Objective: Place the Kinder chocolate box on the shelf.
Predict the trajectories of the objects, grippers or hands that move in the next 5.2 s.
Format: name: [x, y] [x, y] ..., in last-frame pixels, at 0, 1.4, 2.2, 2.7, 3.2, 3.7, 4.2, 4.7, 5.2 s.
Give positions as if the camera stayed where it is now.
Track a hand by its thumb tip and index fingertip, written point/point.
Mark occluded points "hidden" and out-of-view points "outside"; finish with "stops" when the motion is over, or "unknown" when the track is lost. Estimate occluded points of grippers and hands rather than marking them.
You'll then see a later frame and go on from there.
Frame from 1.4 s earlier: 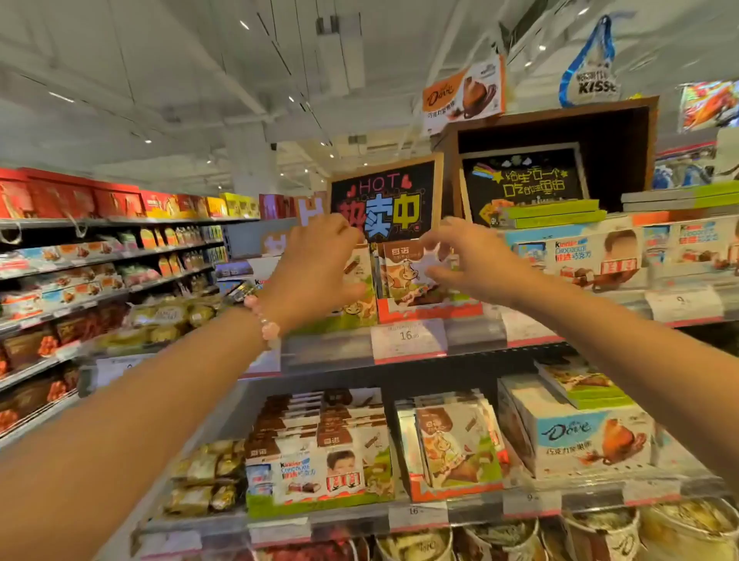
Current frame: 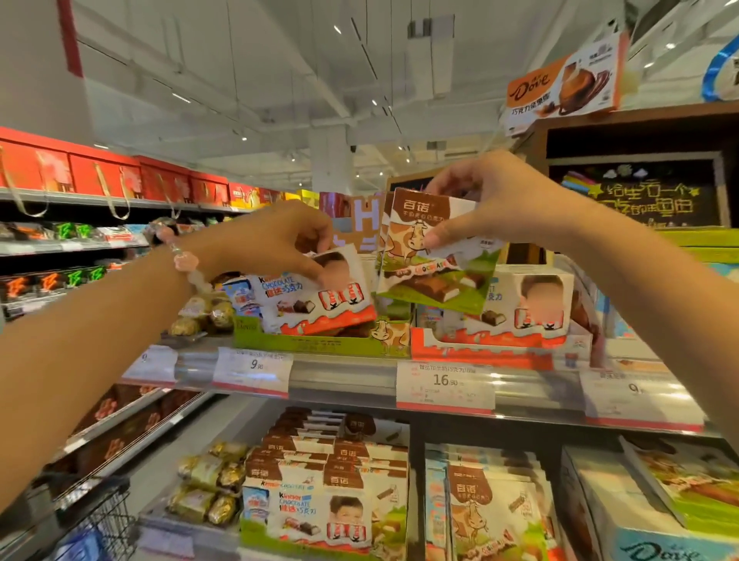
white and red Kinder chocolate box: [303, 294] [211, 250] [166, 323] [162, 298] [203, 306] [225, 303] [325, 254] [462, 264] [481, 295]
green and white Bino chocolate box: [439, 251] [354, 270] [301, 255] [281, 289] [299, 301] [291, 304] [282, 307] stops
left hand: [326, 286]/[319, 261] [258, 218]/[270, 201] [207, 297]/[211, 279] [218, 271]/[210, 251] [252, 282]/[241, 262] [277, 282]/[278, 264] [292, 246]/[306, 254] [367, 290]/[374, 254] [361, 295]/[362, 264]
right hand: [416, 244]/[419, 208] [333, 253]/[337, 223] [283, 247]/[295, 212] [256, 264]/[263, 236] [275, 281]/[272, 269] [265, 290]/[267, 234] [386, 240]/[380, 212] [520, 253]/[497, 212] [523, 268]/[505, 258]

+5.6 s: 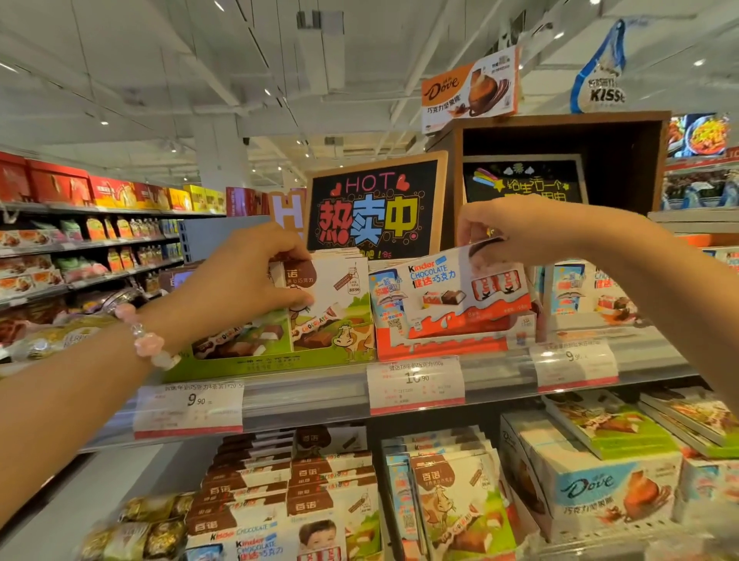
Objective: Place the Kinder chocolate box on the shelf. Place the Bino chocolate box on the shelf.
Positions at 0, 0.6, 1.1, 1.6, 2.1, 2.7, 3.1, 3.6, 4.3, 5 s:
white and red Kinder chocolate box: [453, 291] [446, 303] [439, 304] [439, 304] [439, 304] [439, 304] hidden hidden hidden hidden
white and red Kinder chocolate box: hidden hidden hidden hidden [296, 235] [445, 235] [447, 288] [448, 303] stops
stack of green Bino chocolate boxes: [523, 228] [523, 228] [523, 228] [523, 228] [523, 228] [523, 228] [523, 228] [523, 228] [523, 228] [598, 231]
stack of green Bino chocolate boxes: [697, 222] [697, 222] [697, 222] [697, 222] [697, 222] [697, 222] [697, 222] [697, 222] [697, 222] outside
left hand: [316, 299]/[315, 265] [315, 301]/[309, 263] [311, 318]/[294, 256] [311, 314]/[290, 260] [307, 275]/[294, 253] [318, 292]/[306, 260] [387, 272]/[385, 247] [395, 282]/[386, 277] [567, 204]/[524, 217] [645, 227]/[536, 205]
right hand: [468, 261]/[462, 248] [459, 279]/[444, 259] [314, 250]/[306, 259] [317, 269]/[316, 278] [328, 198]/[327, 214] [483, 190]/[474, 208] [485, 239]/[478, 256] [493, 264]/[481, 260] [682, 171]/[670, 169] [723, 226]/[709, 211]

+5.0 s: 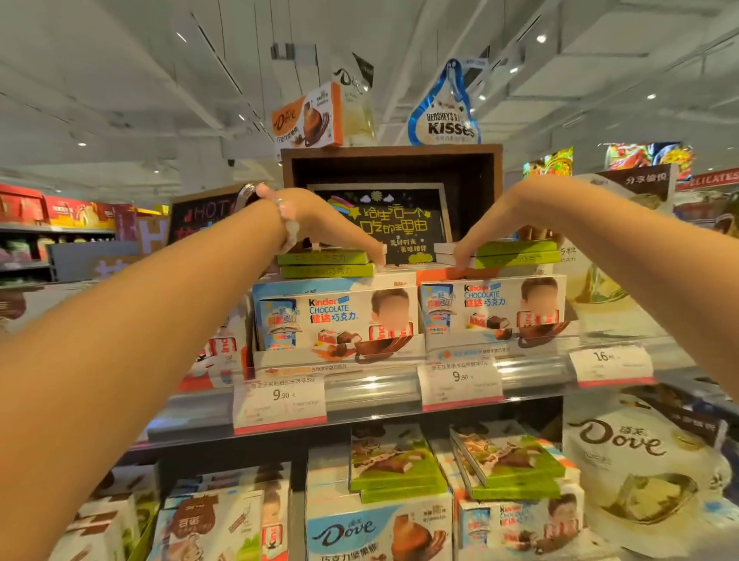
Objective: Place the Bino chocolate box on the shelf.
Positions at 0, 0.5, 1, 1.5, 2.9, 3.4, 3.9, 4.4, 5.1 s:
stack of green Bino chocolate boxes: [326, 264] [310, 217] [90, 209] outside outside outside outside outside outside
stack of green Bino chocolate boxes: [499, 253] [454, 210] [274, 210] [97, 213] [22, 203] [50, 230] [71, 228] [71, 254] [38, 310]
left hand: [388, 259]/[328, 235] [354, 231]/[314, 195] [182, 225]/[156, 191] outside outside outside outside outside outside
right hand: [457, 260]/[468, 243] [411, 229]/[449, 179] [226, 230]/[281, 171] [19, 245]/[122, 172] outside [30, 240]/[5, 162] [48, 241]/[39, 170] [39, 264]/[33, 194] outside

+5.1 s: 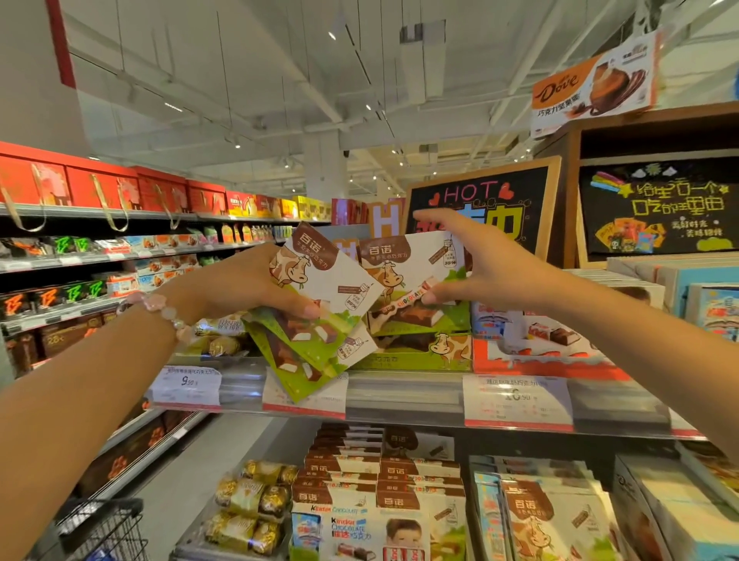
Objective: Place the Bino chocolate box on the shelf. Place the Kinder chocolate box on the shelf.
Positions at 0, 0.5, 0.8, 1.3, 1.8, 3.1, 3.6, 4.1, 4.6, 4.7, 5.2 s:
stack of green Bino chocolate boxes: [314, 310] [320, 311] [340, 282] [340, 272] [339, 280] [321, 252] [320, 263] [327, 261] [330, 256] hidden hidden
stack of green Bino chocolate boxes: [413, 285] [419, 307] stops
left hand: [319, 312]/[338, 281] [323, 313]/[339, 284] [341, 282]/[348, 254] [351, 280]/[350, 247] [333, 260]/[348, 252] [317, 300]/[308, 278] [324, 293]/[314, 267] [320, 291]/[323, 255] [369, 252]/[369, 218] [402, 248]/[397, 225] [662, 266]/[663, 253]
right hand: [419, 298]/[409, 213] [421, 279]/[423, 259] [374, 227]/[381, 209] [354, 256]/[347, 253] [355, 252]/[347, 245] [326, 245]/[318, 222] [325, 241]/[314, 250] [359, 233]/[345, 222] [429, 238]/[415, 226] [469, 234]/[456, 223] outside

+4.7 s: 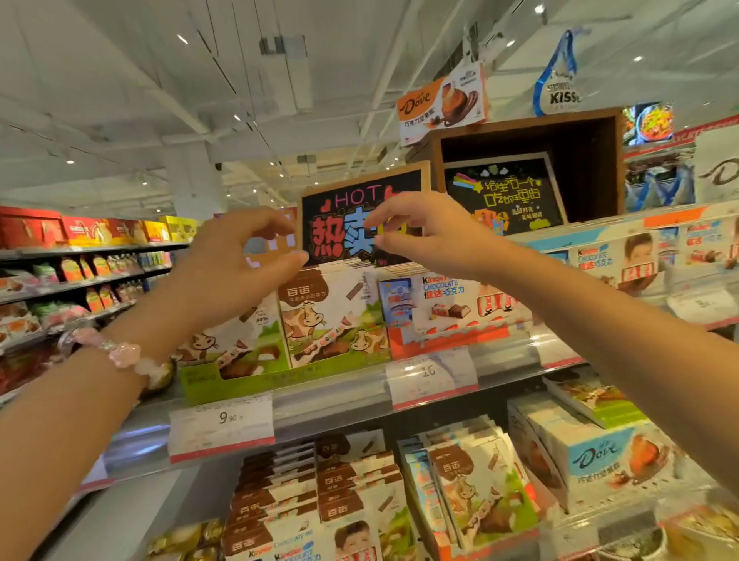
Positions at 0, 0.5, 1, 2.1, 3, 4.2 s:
white and red Kinder chocolate box: [603, 264] [603, 264] [617, 264] [674, 184] [486, 312] [412, 312]
white and red Kinder chocolate box: [699, 245] [699, 245] [730, 241] outside [618, 184] [522, 286]
left hand: [313, 252]/[303, 231] [520, 241]/[518, 232] [639, 258]/[616, 226] [654, 178]/[641, 159] [508, 296]/[487, 277] [465, 284]/[407, 279]
right hand: [374, 232]/[360, 224] [617, 215]/[605, 214] [689, 244]/[676, 221] [733, 146]/[729, 126] [551, 172]/[539, 137] [451, 196]/[424, 221]

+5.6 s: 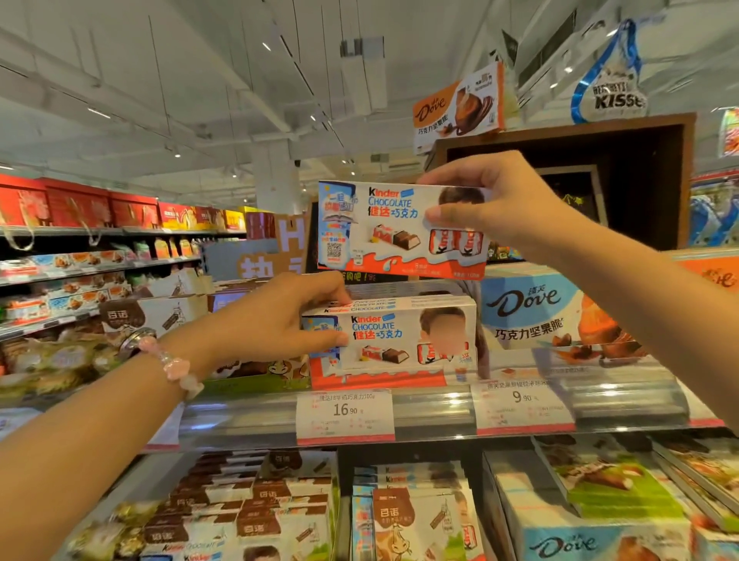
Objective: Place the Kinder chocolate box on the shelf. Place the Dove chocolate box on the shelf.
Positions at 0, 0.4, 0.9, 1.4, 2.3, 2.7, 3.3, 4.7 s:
white and red Kinder chocolate box: [402, 230] [402, 207] [383, 215] [394, 268] [397, 299] [454, 292] [550, 280] [550, 280]
blue and white Dove chocolate box: [560, 312] [560, 312] [560, 312] [560, 312] [560, 312] [560, 315] [578, 252] outside
orange and white Dove chocolate box: [710, 289] [710, 289] [710, 289] [710, 289] [710, 289] [710, 289] [710, 289] outside
left hand: [350, 335]/[351, 311] [349, 335]/[352, 309] [342, 343]/[353, 308] [347, 331]/[349, 282] [409, 292]/[396, 247] [575, 313]/[540, 271] [614, 241]/[568, 208] outside/[732, 202]
right hand: [424, 212]/[416, 182] [430, 193]/[432, 163] [410, 214]/[415, 190] [419, 255]/[417, 242] [470, 222]/[449, 216] [624, 286]/[600, 253] [642, 223]/[617, 205] outside

